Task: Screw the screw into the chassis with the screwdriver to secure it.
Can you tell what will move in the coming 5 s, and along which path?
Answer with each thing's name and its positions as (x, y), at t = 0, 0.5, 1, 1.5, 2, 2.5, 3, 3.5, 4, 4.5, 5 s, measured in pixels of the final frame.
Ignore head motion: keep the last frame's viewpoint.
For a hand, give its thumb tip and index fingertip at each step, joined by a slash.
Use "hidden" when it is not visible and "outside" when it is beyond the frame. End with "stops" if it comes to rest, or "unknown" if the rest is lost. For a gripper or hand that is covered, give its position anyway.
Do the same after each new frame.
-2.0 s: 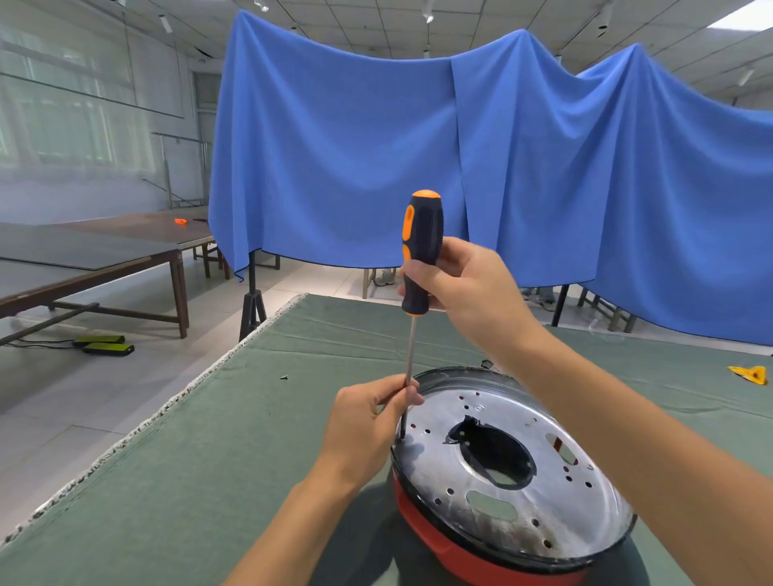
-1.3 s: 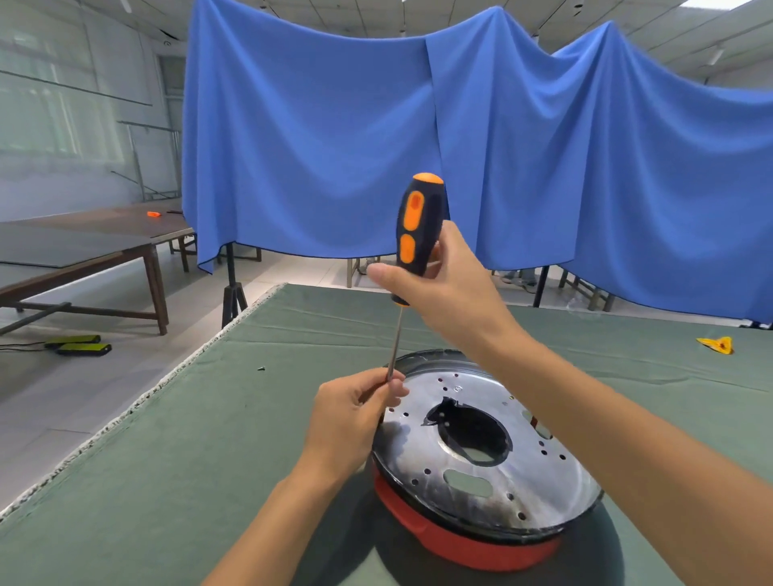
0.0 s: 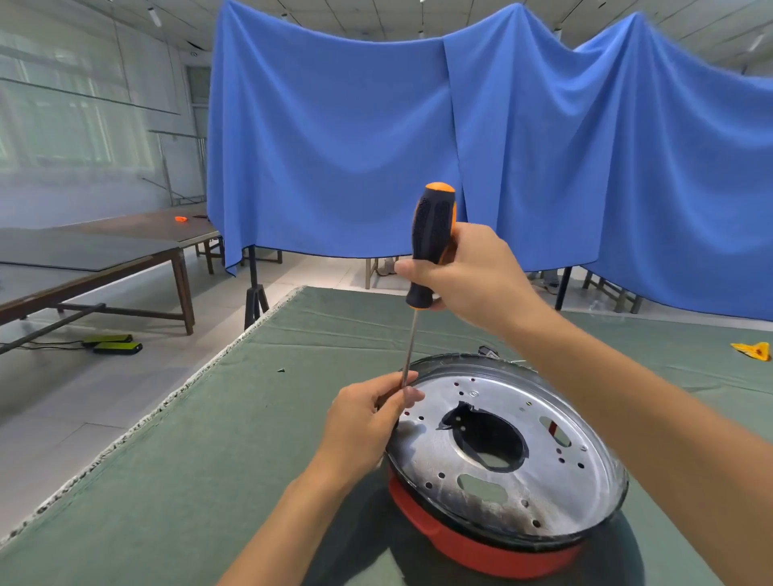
black and orange screwdriver: (429, 260) (431, 259) (416, 261) (409, 262) (409, 261) (407, 261) (464, 239) (447, 371) (451, 421) (456, 426) (457, 426)
left hand: (411, 388)/(420, 377) (411, 387)/(420, 375) (410, 392)/(419, 378) (404, 394)/(415, 382) (410, 392)/(417, 380) (405, 382)/(412, 392) (414, 372)/(416, 372) (359, 391)/(361, 378) (288, 376)/(277, 363) (284, 361)/(282, 368) (343, 355)/(345, 355)
right hand: (389, 262)/(419, 266) (389, 255)/(429, 259) (375, 260)/(421, 252) (368, 263)/(409, 252) (375, 269)/(401, 281) (373, 283)/(395, 303) (416, 272)/(420, 286) (426, 343)/(416, 321) (420, 379)/(408, 374) (424, 383)/(413, 382) (430, 383)/(420, 383)

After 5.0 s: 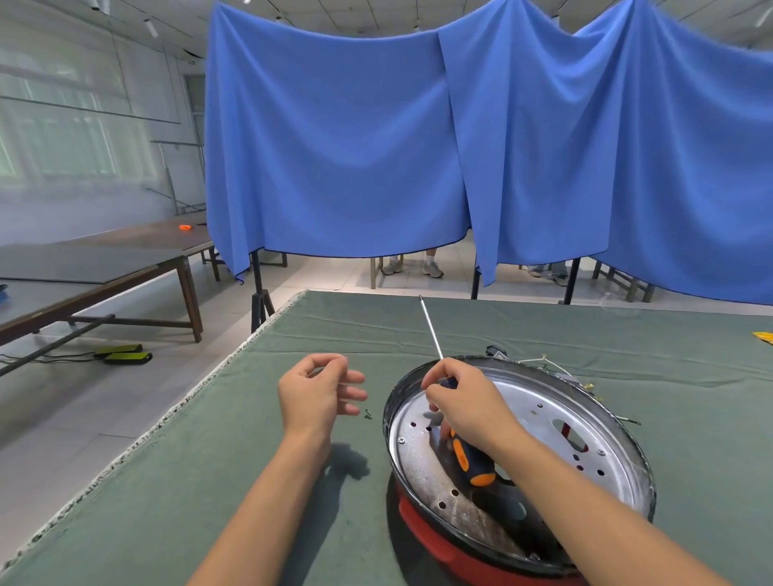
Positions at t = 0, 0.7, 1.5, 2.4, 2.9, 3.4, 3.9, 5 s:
black and orange screwdriver: (465, 435) (468, 438) (468, 437) (466, 438) (441, 434) (414, 423) (411, 420) (424, 424)
small screw: (367, 414) hidden hidden hidden hidden (285, 356) (279, 371) (297, 365)
left hand: (343, 364)/(345, 363) (381, 404)/(377, 416) (350, 396)/(357, 399) (366, 364)/(369, 365) (323, 357)/(332, 358) (280, 360)/(291, 357) (276, 363)/(288, 359) (292, 358)/(308, 357)
right hand: (435, 390)/(425, 390) (435, 394)/(425, 395) (435, 395)/(425, 397) (431, 390)/(422, 391) (410, 402)/(395, 355) (398, 410)/(359, 375) (404, 412)/(360, 377) (412, 420)/(370, 384)

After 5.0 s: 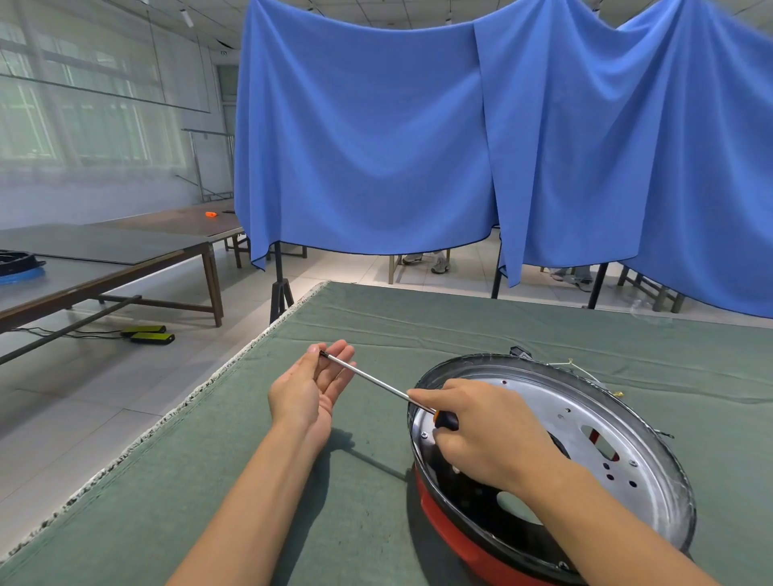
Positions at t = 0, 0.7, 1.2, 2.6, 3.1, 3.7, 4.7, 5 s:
black and orange screwdriver: (449, 420) (476, 425) (453, 422) (547, 370) (512, 379) (510, 396) (568, 371) (602, 354)
round red base with metal chassis: (547, 471) (545, 476) (544, 474) (519, 404) (544, 419) (552, 423) (510, 426) (508, 426)
small screw: (322, 353) (481, 254) (457, 249) (534, 249) (519, 245) (511, 215) (458, 284) (419, 308)
left hand: (318, 346)/(333, 346) (423, 387)/(427, 405) (420, 394)/(415, 409) (428, 424)/(421, 363) (432, 420)/(441, 361) (424, 353)/(455, 359) (398, 393)/(389, 409) (387, 359)/(394, 356)
right hand: (436, 415)/(395, 377) (465, 359)/(444, 361) (463, 389)/(439, 370) (518, 344)/(516, 312) (481, 347)/(494, 317) (476, 348)/(486, 324) (508, 331)/(492, 325) (526, 332)/(496, 327)

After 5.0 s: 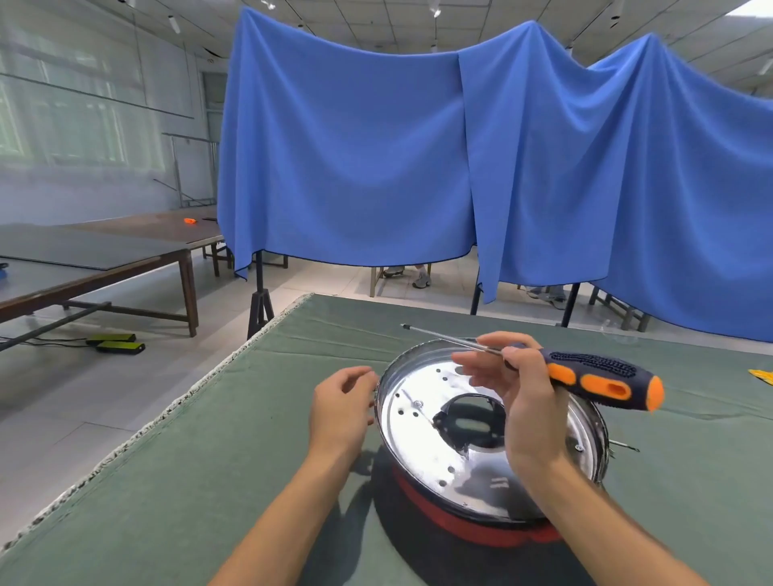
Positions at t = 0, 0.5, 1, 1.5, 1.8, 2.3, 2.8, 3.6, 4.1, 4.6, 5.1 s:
black and orange screwdriver: (574, 372) (541, 372) (536, 368) (573, 365) (571, 354) (539, 397) (523, 420) (579, 395) (567, 391) stops
round red base with metal chassis: (488, 440) (488, 440) (488, 440) (496, 452) (493, 471) (496, 428) (505, 431) (458, 395) stops
small screw: (405, 325) (350, 350) (342, 360) (400, 322) (375, 350) (496, 248) (475, 255) (395, 382) (370, 402) stops
left hand: (371, 374)/(379, 371) (336, 353)/(359, 360) (341, 358)/(346, 362) (388, 411)/(395, 410) (396, 410)/(395, 415) (399, 372)/(425, 368) (408, 358)/(437, 358) (368, 372)/(384, 357) (370, 367)/(381, 337) stops
right hand: (505, 349)/(478, 345) (479, 354)/(448, 362) (474, 354)/(443, 365) (498, 341)/(495, 343) (508, 324)/(494, 343) (491, 337)/(505, 323) (470, 356)/(482, 341) (481, 360)/(493, 373) (471, 369)/(482, 384) (473, 372)/(483, 389) (468, 368)/(476, 379)

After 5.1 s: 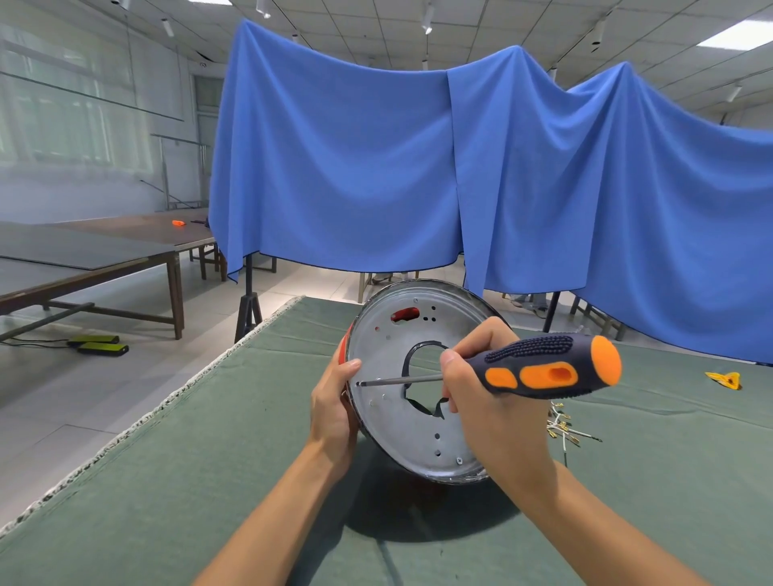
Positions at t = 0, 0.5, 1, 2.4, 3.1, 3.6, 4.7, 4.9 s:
black and orange screwdriver: (522, 370) (500, 295) (445, 259) (423, 267) (405, 271) (418, 275) (428, 279) (422, 278)
round red base with metal chassis: (438, 382) (447, 390) (482, 460) (486, 467) stops
small screw: (361, 383) (368, 388) (393, 424) hidden (390, 434) (390, 435) hidden hidden
left hand: (365, 359)/(371, 332) (375, 361)/(377, 332) (390, 397)/(400, 425) (406, 388)/(417, 388) (400, 386)/(412, 388) (410, 389)/(415, 387) (412, 390)/(417, 403) (412, 388)/(418, 404)
right hand: (444, 351)/(452, 362) (436, 305)/(464, 333) (417, 290)/(449, 308) (378, 274)/(411, 276) (393, 271)/(395, 266) (393, 279)/(403, 272) (385, 278)/(429, 279) (395, 278)/(404, 277)

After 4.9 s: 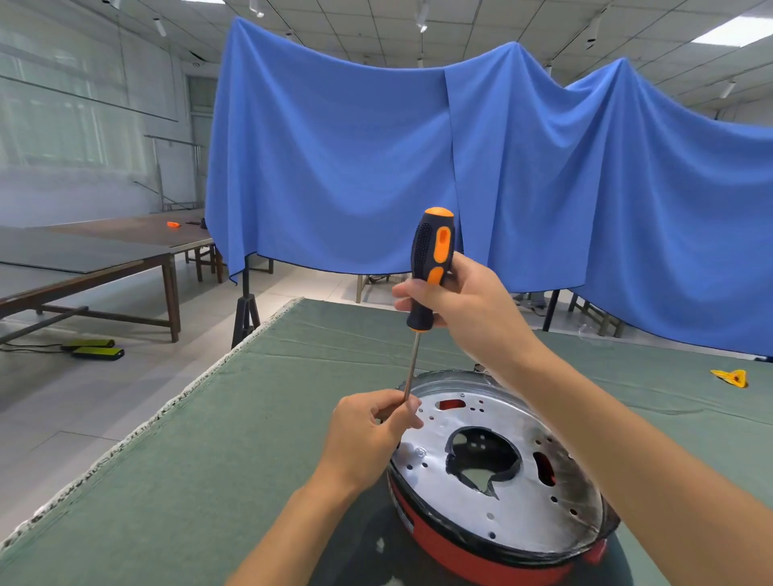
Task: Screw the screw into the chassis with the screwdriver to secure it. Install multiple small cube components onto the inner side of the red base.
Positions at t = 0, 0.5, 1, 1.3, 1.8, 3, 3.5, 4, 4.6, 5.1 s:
black and orange screwdriver: (430, 280) (433, 281) (428, 281) (430, 283) (444, 284) (575, 347) (690, 421) (603, 430) (523, 445) (516, 432)
round red base with metal chassis: (499, 476) (499, 476) (499, 476) (499, 476) (499, 476) (499, 475) (518, 438) (377, 347) (381, 404) (401, 418)
left hand: (419, 395)/(426, 411) (417, 395)/(424, 415) (415, 394)/(423, 415) (416, 394)/(424, 416) (417, 401)/(423, 423) (510, 482)/(466, 497) (480, 355)/(456, 425) (280, 363)/(289, 358) (296, 392)/(321, 391) (308, 415)/(317, 419)
right hand: (402, 281)/(411, 279) (408, 276)/(419, 271) (409, 287)/(414, 275) (395, 285)/(420, 273) (422, 281)/(447, 297) (587, 389)/(552, 343) (654, 394)/(663, 391) (590, 431)/(601, 360) (506, 411)/(507, 403) (501, 435)/(502, 414)

